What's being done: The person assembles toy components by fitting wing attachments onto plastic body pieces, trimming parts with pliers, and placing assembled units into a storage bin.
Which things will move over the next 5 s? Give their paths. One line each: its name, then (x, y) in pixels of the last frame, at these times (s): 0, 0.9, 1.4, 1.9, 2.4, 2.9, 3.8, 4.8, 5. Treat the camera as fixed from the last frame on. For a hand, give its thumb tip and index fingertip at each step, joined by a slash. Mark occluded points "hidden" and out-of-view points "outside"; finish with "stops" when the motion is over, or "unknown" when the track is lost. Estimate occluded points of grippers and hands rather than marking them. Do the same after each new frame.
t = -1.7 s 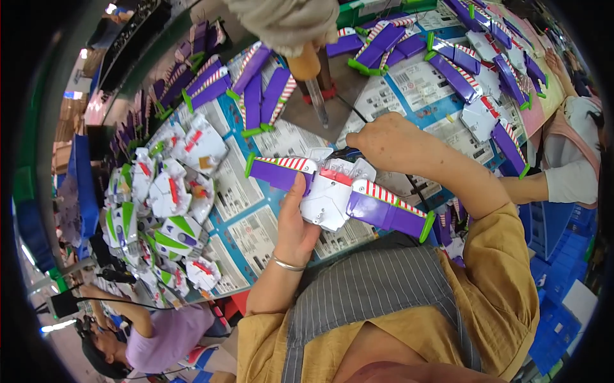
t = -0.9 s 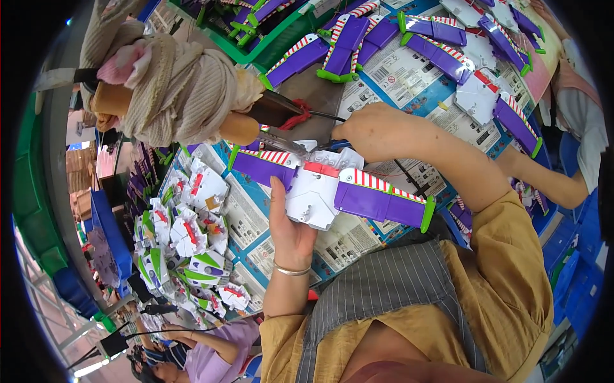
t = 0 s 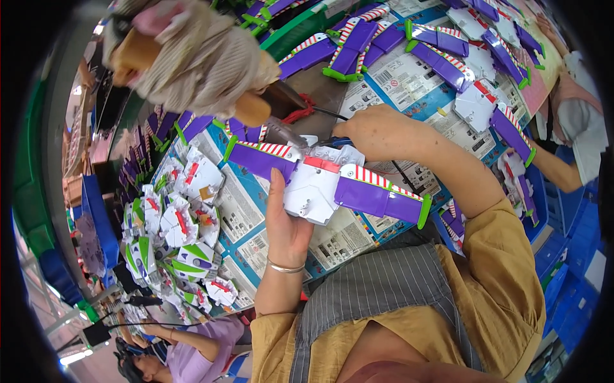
blue-handled pliers: (335, 143) (380, 183) (443, 178) (476, 102) (376, 53) (454, 40) (381, 266) (369, 225) (367, 221)
white toy body with two purple wings: (313, 190) (368, 223) (403, 209) (432, 112) stops
white plastic toy body: (201, 175) (198, 170) (275, 213) (305, 224) (309, 220) (301, 218) (300, 222) (314, 235) (313, 238)
purple striped toy wing: (352, 46) (352, 46) (352, 46) (352, 46) (344, 45) (431, 29) (355, 309) (344, 235) (349, 239)
left hand: (270, 171)/(294, 155) (232, 171)/(230, 159) (297, 244)/(299, 237) (308, 246)/(300, 227) (316, 241)/(305, 221) (309, 238)/(296, 222) (347, 264)/(352, 263) (310, 239)/(292, 208) (310, 242)/(293, 210)
right hand: (357, 149)/(345, 137) (392, 189)/(393, 175) (435, 183)/(426, 174) (471, 102)/(473, 90) (396, 58)/(364, 38) (417, 39)/(417, 31) (375, 293)/(362, 288) (375, 222)/(336, 219) (375, 225)/(335, 220)

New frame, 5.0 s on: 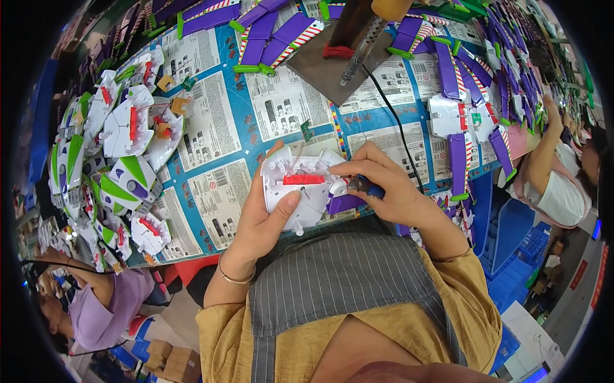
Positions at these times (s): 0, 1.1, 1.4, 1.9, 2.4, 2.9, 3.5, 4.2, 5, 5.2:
blue-handled pliers: (364, 186) (340, 147) (340, 149) (338, 124) (344, 96) (345, 97) (343, 94) (361, 143) (382, 146) (383, 149)
white plastic toy body: (300, 188) (280, 160) (281, 158) (282, 134) (281, 100) (282, 102) (281, 101) (319, 169) stops
purple striped toy wing: (344, 198) (333, 191) (334, 189) (329, 180) (341, 143) (347, 143) (348, 140) (373, 188) (362, 195) (362, 195)
purple striped toy wing: (259, 11) (259, 11) (259, 11) (259, 11) (259, 11) (259, 11) (259, 11) (259, 11) (261, 8) (246, 20)
left hand: (297, 191)/(279, 150) (303, 183)/(290, 157) (304, 182)/(292, 156) (305, 155)/(292, 130) (308, 119)/(294, 97) (309, 122)/(294, 100) (310, 121)/(295, 97) (310, 211)/(309, 154) (286, 57)/(291, 22) (277, 53)/(290, 30)
right hand: (363, 194)/(334, 174) (368, 158)/(361, 142) (370, 155)/(363, 142) (365, 123)/(358, 117) (365, 106)/(362, 97) (358, 110)/(362, 98) (358, 110)/(361, 97) (379, 140)/(379, 137) (387, 148)/(382, 131) (387, 147)/(382, 135)

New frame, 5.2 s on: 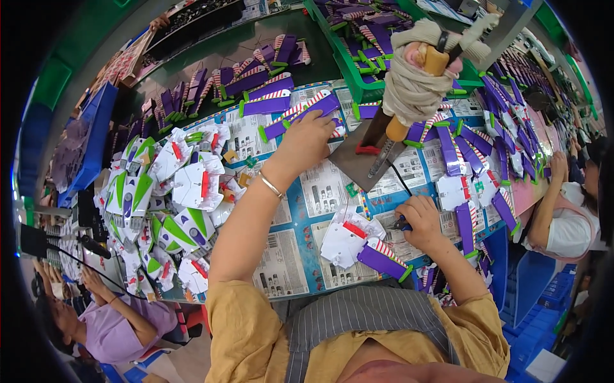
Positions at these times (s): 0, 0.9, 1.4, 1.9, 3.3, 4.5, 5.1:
blue-handled pliers: (402, 223) (368, 245) (371, 238) (369, 239) (370, 229) (374, 182) (374, 182)
white plastic toy body: (347, 239) (344, 260) (347, 259) (350, 265) (353, 260) (357, 208) (357, 209)
purple striped toy wing: (384, 260) (386, 275) (391, 270) (396, 270) (393, 274) (410, 232) (410, 233)
purple striped toy wing: (299, 115) (321, 285) (318, 250) (323, 258) (314, 231) (333, 169) (332, 169)
left hand: (322, 144)/(332, 125) (315, 273)/(313, 265) (324, 246)/(314, 242) (331, 256)/(318, 248) (337, 241)/(339, 229) (332, 180)/(346, 178) (330, 179)/(344, 177)
right hand: (406, 222)/(401, 212) (381, 249)/(350, 221) (377, 247)/(368, 231) (377, 247)/(367, 233) (391, 227)/(388, 223) (395, 191)/(381, 182) (392, 193)/(381, 183)

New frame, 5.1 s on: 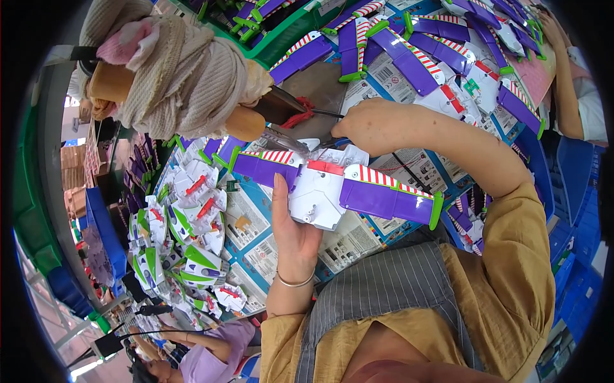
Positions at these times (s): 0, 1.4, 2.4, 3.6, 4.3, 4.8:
blue-handled pliers: (334, 143) (379, 189) (387, 187) (534, 89) (498, 50) (340, 64)
white plastic toy body: (319, 191) (373, 240) (373, 240) (486, 89) (456, 62) (427, 40)
purple striped toy wing: (389, 197) (425, 236) (425, 236) (512, 142) (493, 116) (463, 85)
purple striped toy wing: (266, 169) (316, 238) (316, 238) (455, 25) (424, 11) (401, 3)
white plastic toy body: (194, 182) (192, 176) (283, 238) (274, 243) (274, 243) (323, 221)
left hand: (272, 176)/(294, 159) (183, 199)/(179, 197) (252, 245)/(258, 242) (244, 255)/(249, 246) (255, 259)/(251, 249) (346, 246)/(336, 228)
right hand: (360, 145)/(345, 137) (400, 181)/(394, 178) (404, 178)/(395, 176) (515, 93)/(515, 71) (489, 50)/(492, 39) (365, 66)/(340, 59)

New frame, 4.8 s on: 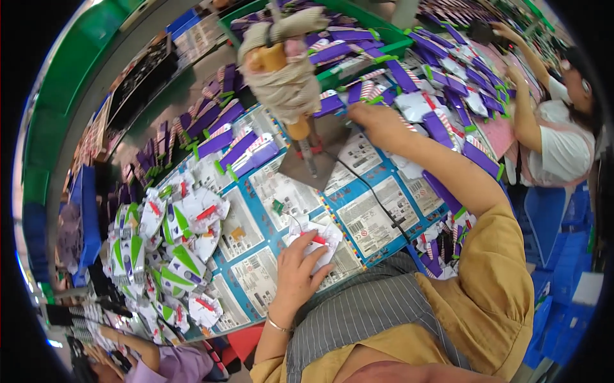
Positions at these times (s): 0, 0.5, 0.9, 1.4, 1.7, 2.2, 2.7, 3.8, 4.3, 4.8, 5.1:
blue-handled pliers: (347, 119) (462, 148) (375, 241) (373, 255) (389, 213) (392, 212) (385, 207) (389, 210) (383, 204) (379, 237) (358, 253)
white plastic toy body: (314, 241) (313, 228) (313, 228) (313, 228) (313, 228) (313, 228) (313, 228) (313, 228) (313, 228) (322, 231) (305, 233)
purple striped toy wing: (384, 98) (425, 144) (377, 262) (379, 290) (401, 246) (401, 247) (395, 240) (399, 243) (382, 234) (372, 219) (361, 218)
bunch of purple toy wings: hidden (200, 118) (200, 118) (200, 118) (193, 118) (200, 164) stops
bunch of purple toy wings: hidden (216, 85) (216, 85) (216, 85) (216, 85) (237, 73) (228, 83) (228, 150) stops
bunch of purple toy wings: hidden (239, 75) (239, 75) (239, 75) (239, 75) (239, 75) (239, 75) (237, 86) (238, 160) (265, 218) (265, 218)
left hand: (330, 267)/(325, 247) (356, 239)/(352, 216) (346, 256)/(353, 236) (335, 268)/(344, 256) (208, 101)/(183, 94) (245, 76)/(207, 72) (239, 89)/(212, 74) (256, 88)/(239, 69) (244, 186)/(236, 141) (325, 246)/(306, 220) (311, 246)/(291, 222)
right hand: (365, 123)/(348, 114) (457, 132)/(454, 134) (367, 251)/(353, 232) (375, 278)/(367, 278) (394, 229)/(379, 235) (392, 230)/(377, 233) (386, 225)/(372, 228) (389, 227)/(376, 230) (378, 223)/(371, 219) (381, 234)/(367, 229) (359, 237)/(349, 232)

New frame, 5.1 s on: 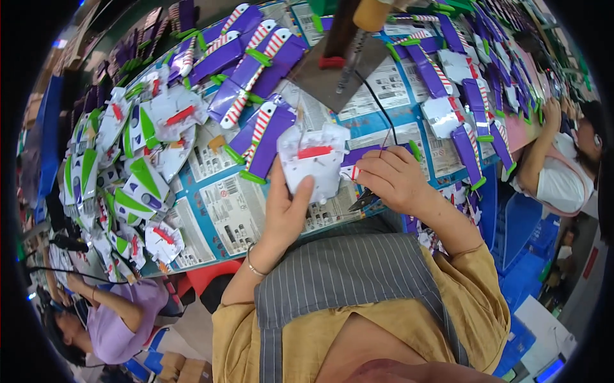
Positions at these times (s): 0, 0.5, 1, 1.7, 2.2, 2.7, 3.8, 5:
blue-handled pliers: (366, 200) (376, 190) (360, 183) (357, 145) (349, 141) (349, 133) (348, 106) (366, 147)
white plastic toy body: (312, 163) (319, 193) (314, 187) (299, 158) (297, 151) (300, 139) (310, 105) (324, 163)
purple striped toy wing: (369, 160) (362, 199) (353, 199) (351, 181) (348, 178) (344, 179) (356, 144) (370, 192)
left hand: (312, 179)/(291, 144) (311, 206)/(297, 171) (307, 202)/(294, 166) (320, 178)/(304, 155) (321, 174)/(305, 153) (318, 158)/(299, 137) (323, 129)/(308, 107) (335, 196)/(319, 158)
right hand: (370, 182)/(361, 173) (373, 195)/(353, 172) (361, 190)/(343, 167) (380, 153)/(373, 138) (374, 145)/(373, 135) (370, 132)/(369, 129) (365, 113)/(361, 103) (382, 144)/(381, 144)

